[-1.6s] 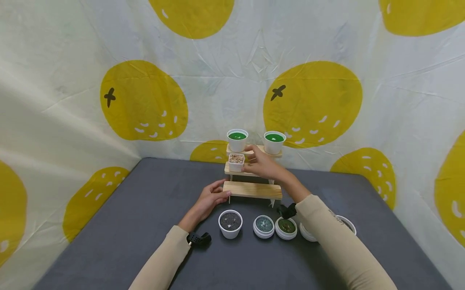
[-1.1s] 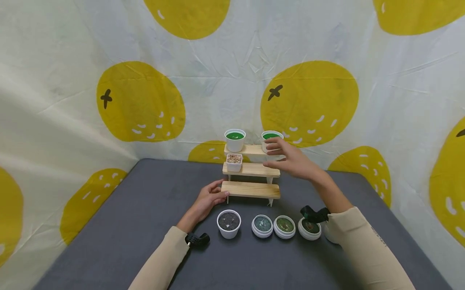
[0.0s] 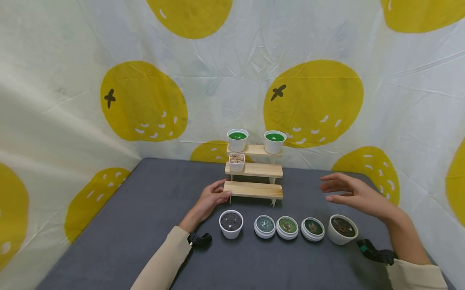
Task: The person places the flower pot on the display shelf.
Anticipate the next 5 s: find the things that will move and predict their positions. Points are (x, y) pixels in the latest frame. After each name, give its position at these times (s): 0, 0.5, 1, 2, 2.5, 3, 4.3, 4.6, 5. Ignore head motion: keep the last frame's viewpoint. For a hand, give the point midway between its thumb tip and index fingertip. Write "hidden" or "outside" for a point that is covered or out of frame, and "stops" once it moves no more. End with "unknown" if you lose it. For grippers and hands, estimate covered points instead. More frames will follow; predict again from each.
tall round white pot with dark soil: (342, 230) (342, 230) (342, 230) (340, 227) (341, 227) (342, 225) (337, 213) (335, 209) (332, 205)
right hand: (329, 190) (337, 209) (341, 221) (347, 224) (347, 225) (347, 222) (340, 209) (339, 206) (335, 202)

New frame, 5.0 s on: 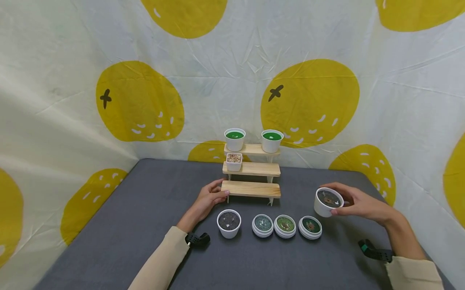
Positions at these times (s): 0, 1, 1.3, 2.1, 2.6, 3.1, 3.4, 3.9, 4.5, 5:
tall round white pot with dark soil: (328, 202) (312, 193) (309, 188) (296, 172) (288, 165) (283, 160) (279, 160) (274, 160) stops
right hand: (332, 200) (316, 191) (312, 187) (299, 172) (291, 164) (286, 159) (283, 158) (279, 159) stops

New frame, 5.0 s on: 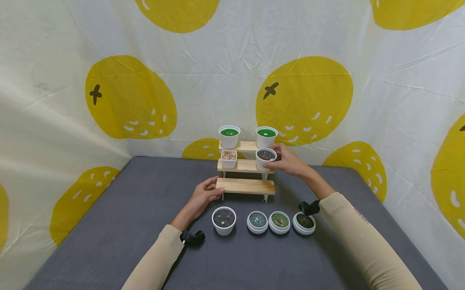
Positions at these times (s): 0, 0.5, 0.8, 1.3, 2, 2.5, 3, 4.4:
right hand: (272, 157) (271, 158) (276, 160) (288, 167) (299, 198) (302, 213) (304, 220) (306, 224)

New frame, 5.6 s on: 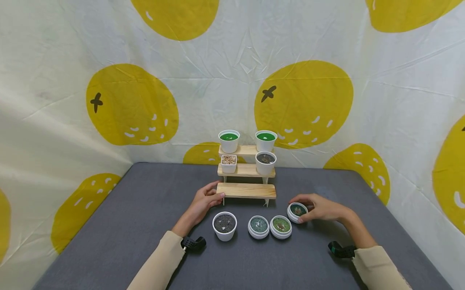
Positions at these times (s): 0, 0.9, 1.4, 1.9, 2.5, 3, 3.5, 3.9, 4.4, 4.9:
shallow white pot with dark green filling: (297, 213) (297, 211) (296, 205) (298, 201) (297, 197) (297, 194) (295, 192) (293, 191) (285, 187) (276, 185)
right hand: (299, 213) (301, 210) (300, 205) (300, 201) (300, 197) (299, 194) (298, 192) (295, 191) (288, 187) (278, 186)

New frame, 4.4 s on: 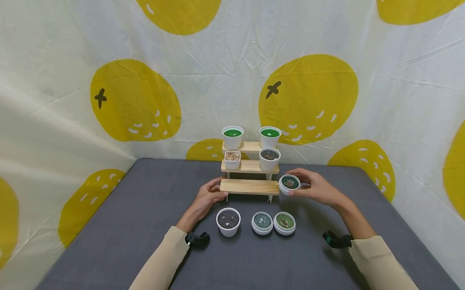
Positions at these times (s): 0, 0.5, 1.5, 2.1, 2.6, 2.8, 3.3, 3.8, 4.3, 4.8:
shallow white pot with dark green filling: (289, 184) (280, 182) (258, 179) (249, 179) (241, 180) (239, 181) (234, 182) (232, 182) stops
right hand: (292, 184) (282, 182) (261, 180) (251, 180) (242, 181) (240, 182) stops

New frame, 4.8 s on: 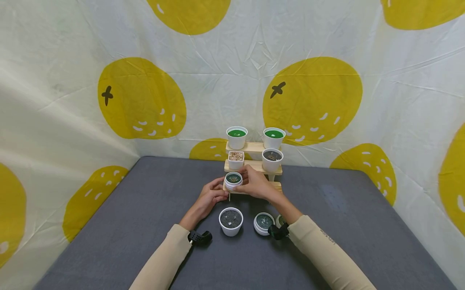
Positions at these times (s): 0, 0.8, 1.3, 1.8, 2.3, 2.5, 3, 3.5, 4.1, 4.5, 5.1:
right hand: (241, 182) (243, 181) (252, 182) (266, 190) (282, 205) (286, 209) (291, 212) (292, 216) (292, 222) stops

